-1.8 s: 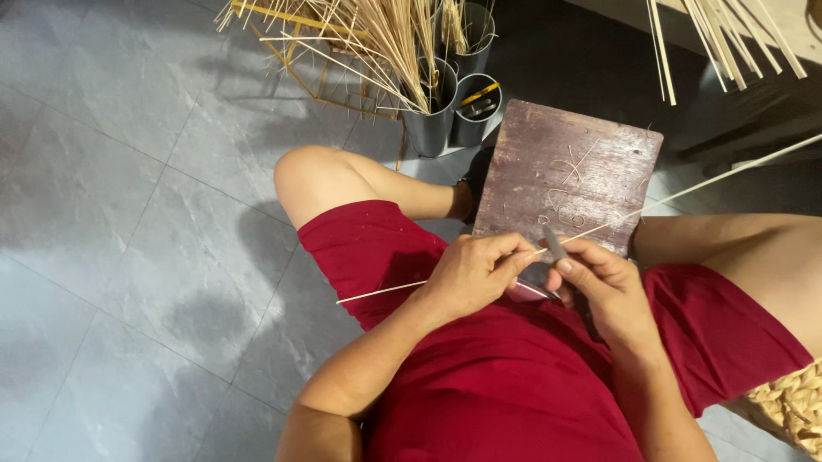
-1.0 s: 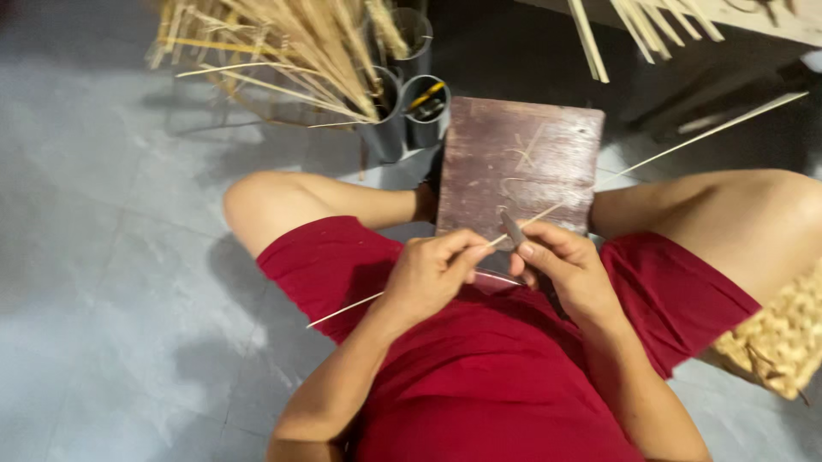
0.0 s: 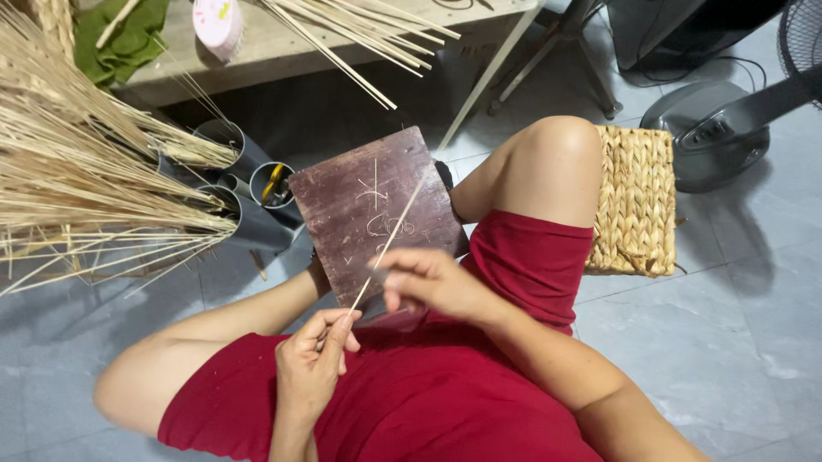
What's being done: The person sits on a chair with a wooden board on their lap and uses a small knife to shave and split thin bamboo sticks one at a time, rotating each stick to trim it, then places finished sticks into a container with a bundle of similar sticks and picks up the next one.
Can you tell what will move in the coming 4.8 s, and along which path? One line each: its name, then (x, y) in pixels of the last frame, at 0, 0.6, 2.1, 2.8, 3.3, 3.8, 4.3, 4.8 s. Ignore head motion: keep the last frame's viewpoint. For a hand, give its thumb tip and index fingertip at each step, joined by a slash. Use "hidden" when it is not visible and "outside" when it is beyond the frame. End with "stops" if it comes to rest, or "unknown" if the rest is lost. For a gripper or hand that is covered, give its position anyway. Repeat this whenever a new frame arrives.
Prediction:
small knife with black handle: (401, 275) (381, 295) (436, 253) (386, 283) (404, 268) (407, 261) (424, 245) (450, 212)
single thin bamboo stick: (411, 203) (412, 193) (405, 225) (404, 208) (404, 207) (412, 199) (398, 216) (419, 192)
left hand: (346, 322)/(355, 315) (353, 314)/(361, 307) (353, 312)/(360, 309) (354, 297)/(359, 293) (353, 296)/(358, 295) (349, 293)/(354, 292) (345, 295)/(351, 294) (326, 314)/(333, 313)
right hand: (396, 275)/(376, 263) (384, 286)/(364, 278) (415, 241)/(399, 228) (391, 278)/(372, 264) (399, 257)/(380, 245) (404, 251)/(385, 234) (412, 234)/(393, 217) (437, 201)/(424, 184)

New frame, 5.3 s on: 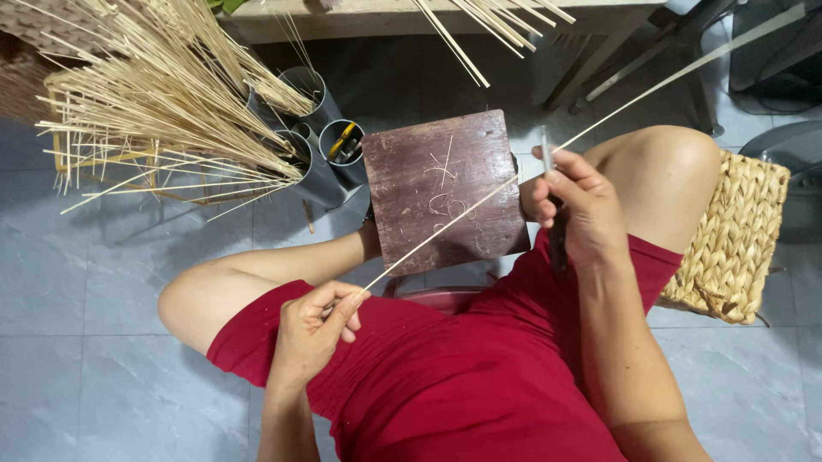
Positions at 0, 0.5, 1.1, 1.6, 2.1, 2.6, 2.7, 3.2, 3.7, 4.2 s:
small knife with black handle: (552, 190) (524, 207) (521, 200) (479, 218) (464, 230) (461, 230) (462, 230) (463, 226) stops
single thin bamboo stick: (514, 178) (494, 185) (507, 168) (325, 159) (162, 150) hidden hidden hidden hidden hidden
left hand: (359, 295)/(366, 294) (355, 299)/(362, 299) (381, 241)/(370, 209) (307, 181)/(309, 170) (268, 159)/(266, 147) (314, 186)/(298, 172) (326, 195)/(312, 186) (306, 175)/(261, 171) (311, 154)/(300, 148) (319, 137)/(280, 116)
right hand: (541, 176)/(534, 159) (513, 191)/(505, 175) (520, 184)/(513, 158) (470, 208)/(460, 187) (460, 223)/(450, 212) (456, 228)/(444, 218) (458, 228)/(446, 217) (459, 226)/(448, 218) (456, 222)/(446, 216) (453, 223)/(443, 216)

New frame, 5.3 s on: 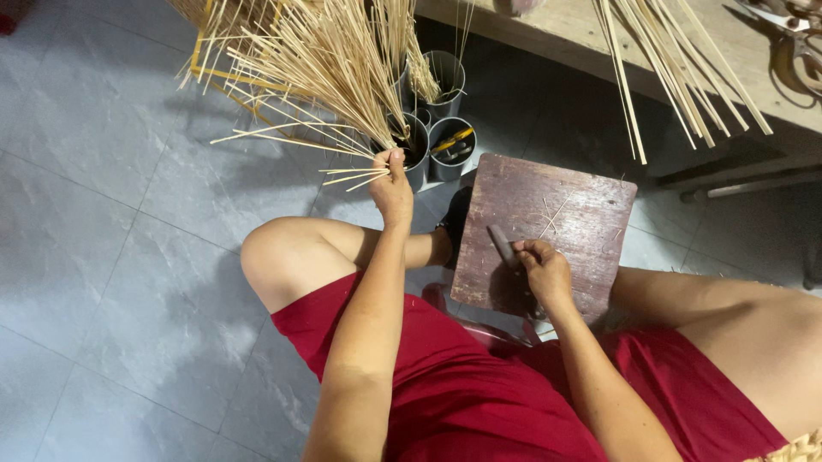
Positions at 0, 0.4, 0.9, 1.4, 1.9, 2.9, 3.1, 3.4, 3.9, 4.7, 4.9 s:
small bunch of thin bamboo sticks: (360, 173) (381, 164) (555, 224) (644, 219) (663, 191) (667, 206) (673, 209) (685, 212) (698, 192) (716, 163) (737, 149)
left hand: (398, 143)/(399, 145) (406, 141)/(414, 137) (522, 195)/(542, 174) (568, 220)/(574, 170) (472, 184)/(473, 165) (368, 128)/(365, 128) (397, 124)/(392, 122) (589, 152)/(589, 129) outside (618, 217)/(630, 203) (631, 214)/(633, 204)
right hand: (517, 245)/(514, 239) (514, 248)/(512, 238) (484, 222)/(493, 197) (599, 206)/(579, 209) (640, 190)/(629, 193) (635, 201)/(624, 205) (637, 202)/(625, 206) (629, 212)/(619, 204) (644, 238)/(636, 236) (654, 186)/(642, 181) (654, 189)/(645, 180)

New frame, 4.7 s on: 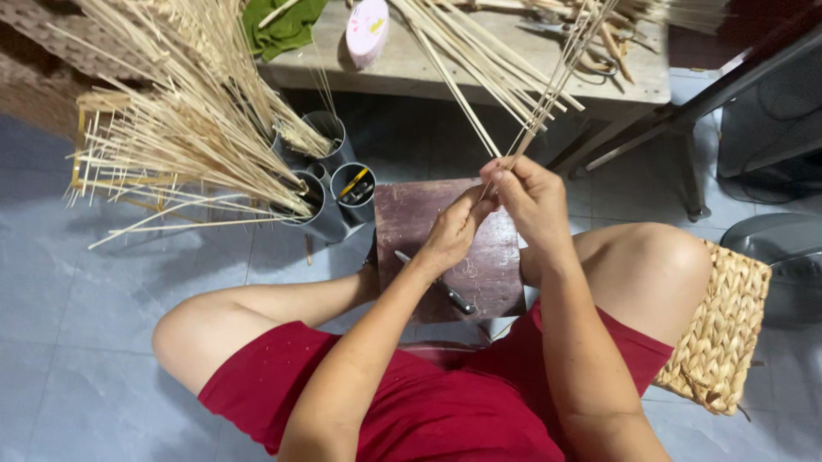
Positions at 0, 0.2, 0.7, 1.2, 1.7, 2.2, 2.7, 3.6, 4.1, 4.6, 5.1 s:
small bunch of thin bamboo sticks: (524, 139) (531, 125) (541, 146) (577, 159) (566, 165) (582, 169) (565, 166) (564, 166) (564, 168) (582, 147) (437, 40)
left hand: (489, 203)/(496, 189) (494, 198)/(498, 190) (500, 203)/(507, 188) (412, 165)/(404, 146) (311, 118)/(275, 96) (307, 105)/(269, 94) (308, 96)/(274, 83) (318, 80)/(294, 80) (298, 66)/(295, 61) (316, 117)/(288, 89) (375, 211)/(369, 199)
right hand: (496, 170)/(487, 169) (496, 172)/(488, 167) (502, 177)/(493, 171) (542, 169)/(533, 166) (536, 175)/(527, 175) (537, 181)/(531, 179) (528, 178)/(522, 174) (528, 180)/(521, 177) (524, 183)/(519, 179) (540, 152)/(532, 152) (391, 59)/(386, 62)

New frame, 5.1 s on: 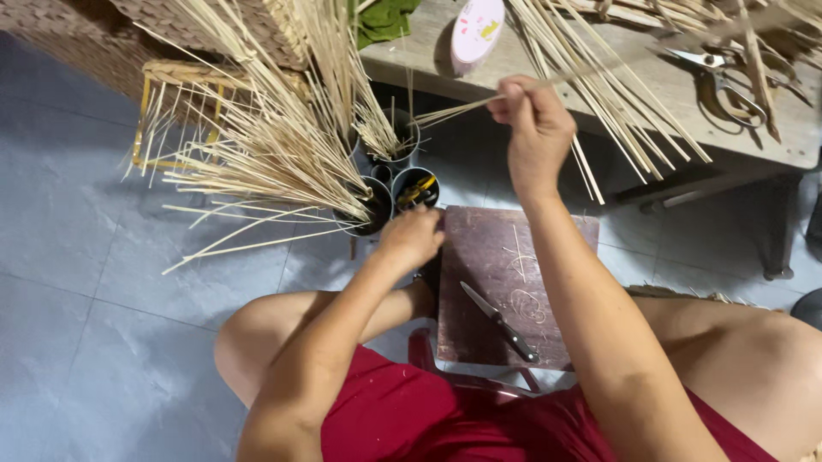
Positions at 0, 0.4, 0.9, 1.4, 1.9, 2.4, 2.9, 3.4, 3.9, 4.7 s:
small bunch of thin bamboo sticks: (578, 73) (441, 40) (390, 52) (381, 77) (383, 69) (385, 66) (407, 73) (464, 59) (453, 73) (556, 137)
left hand: (442, 235)/(437, 218) (461, 262)/(460, 230) (460, 276)/(460, 249) (456, 276)/(458, 247) (457, 276)/(458, 250) (458, 276)/(457, 250) (459, 277)/(463, 246) (480, 284)/(481, 256) (438, 168)/(441, 136) (403, 134)/(378, 93)
right hand: (514, 86)/(505, 86) (413, 92)/(409, 87) (390, 117)/(388, 111) (380, 112)/(381, 106) (381, 99)/(381, 96) (383, 100)/(384, 98) (401, 95)/(402, 92) (456, 63)/(455, 53) (430, 84)/(429, 77) (609, 111)/(600, 107)

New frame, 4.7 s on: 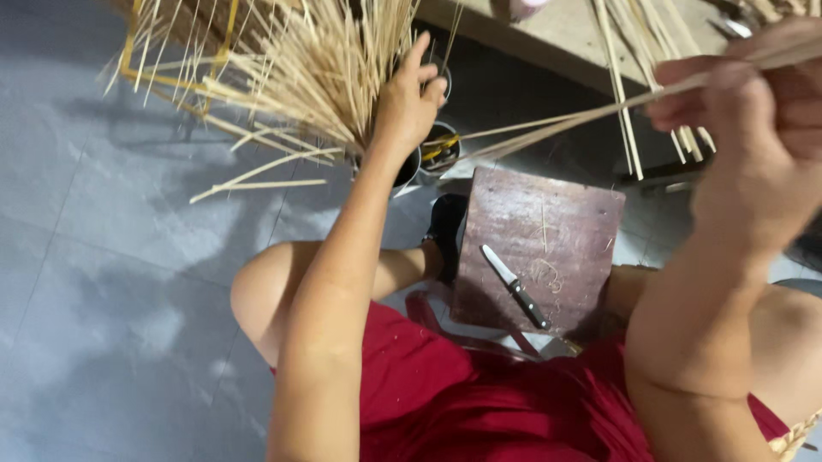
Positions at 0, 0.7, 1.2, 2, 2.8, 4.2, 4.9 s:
small bunch of thin bamboo sticks: (661, 94) (531, 65) (484, 78) (392, 81) hidden hidden hidden
left hand: (443, 81)/(423, 29) (416, 143)/(423, 90) (418, 151)/(420, 142) (398, 132)/(392, 138) (395, 142)/(394, 140) (385, 158)/(374, 140) (375, 148)/(373, 133)
right hand: (735, 70)/(727, 64) (548, 49)/(550, 45) (441, 118)/(440, 112) (376, 152)/(379, 143) (434, 197)/(429, 183) (478, 229)/(468, 220) (499, 225)/(490, 214)

